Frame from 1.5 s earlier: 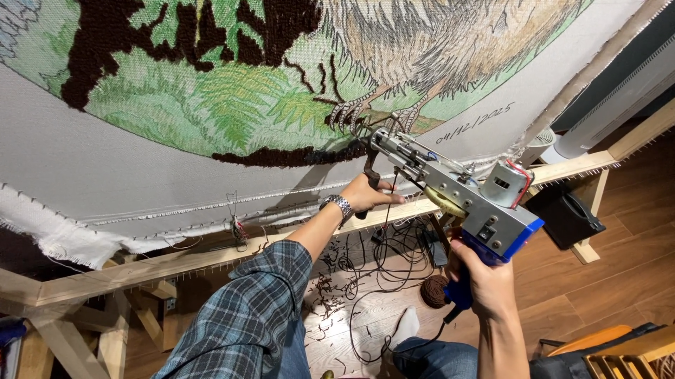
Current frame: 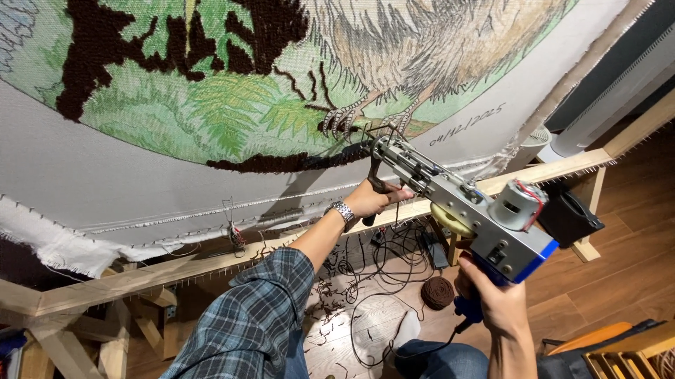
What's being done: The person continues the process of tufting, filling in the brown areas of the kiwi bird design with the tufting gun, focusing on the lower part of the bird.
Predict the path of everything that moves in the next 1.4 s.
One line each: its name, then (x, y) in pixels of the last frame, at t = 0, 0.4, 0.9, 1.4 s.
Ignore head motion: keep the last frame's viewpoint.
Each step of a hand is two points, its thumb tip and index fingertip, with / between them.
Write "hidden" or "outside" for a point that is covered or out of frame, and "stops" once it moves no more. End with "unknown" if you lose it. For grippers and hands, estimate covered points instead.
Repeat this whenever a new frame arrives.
silver and blue tufting gun: (475, 218) (472, 214) (458, 200) (431, 184)
left hand: (409, 193)/(412, 195) (411, 203)/(408, 197) (404, 194)/(400, 184) (391, 170)/(385, 162)
right hand: (462, 263)/(471, 263) (462, 261)/(474, 256) (449, 243)/(460, 238) (422, 221)/(424, 231)

